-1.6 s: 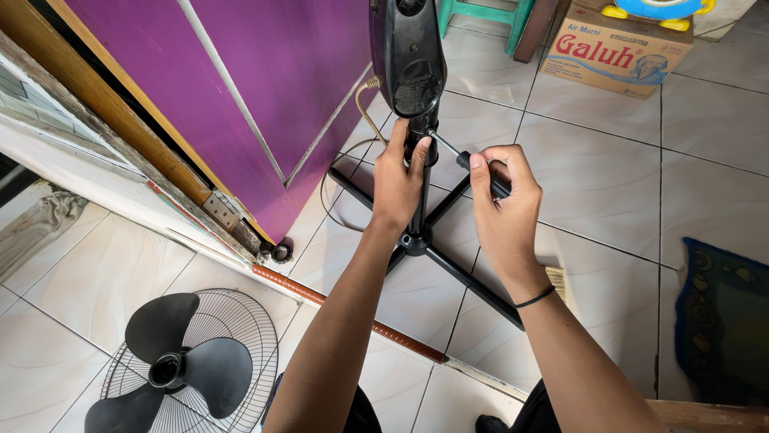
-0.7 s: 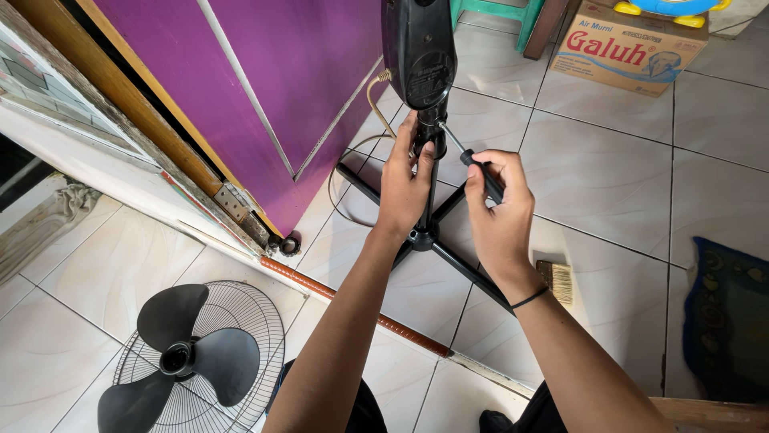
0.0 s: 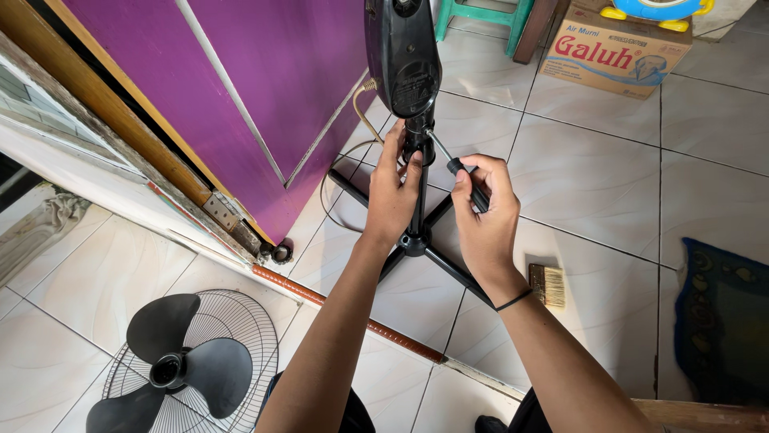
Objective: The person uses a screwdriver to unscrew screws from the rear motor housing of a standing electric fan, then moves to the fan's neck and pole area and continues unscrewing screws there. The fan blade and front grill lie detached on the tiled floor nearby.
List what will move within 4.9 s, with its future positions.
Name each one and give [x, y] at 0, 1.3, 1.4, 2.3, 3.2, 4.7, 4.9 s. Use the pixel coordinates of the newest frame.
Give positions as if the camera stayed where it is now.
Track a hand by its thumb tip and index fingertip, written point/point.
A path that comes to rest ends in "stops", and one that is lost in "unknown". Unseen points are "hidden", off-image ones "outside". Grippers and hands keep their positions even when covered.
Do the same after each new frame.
left hand: [420, 152]/[404, 114] [425, 135]/[418, 120] [425, 135]/[419, 124] [423, 135]/[418, 121] [419, 135]/[413, 115] [412, 136]/[426, 124] [413, 137]/[426, 123]

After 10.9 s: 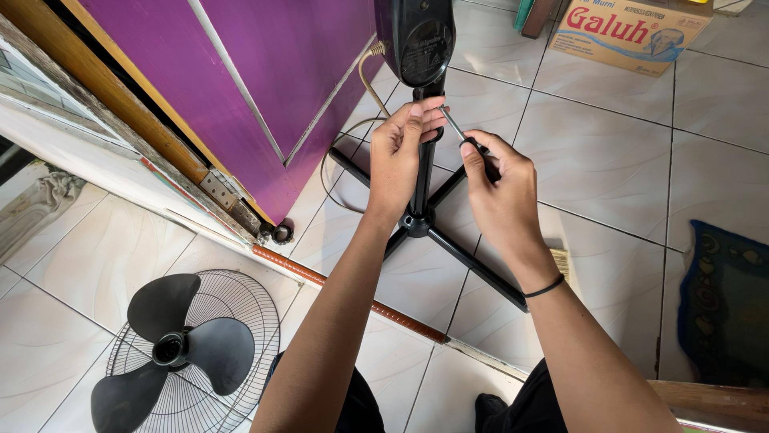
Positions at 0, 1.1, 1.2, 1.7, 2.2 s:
right hand: [462, 146]/[460, 138] [461, 153]/[460, 137] [462, 139]/[459, 125] [460, 145]/[461, 138] [470, 141]/[476, 138]

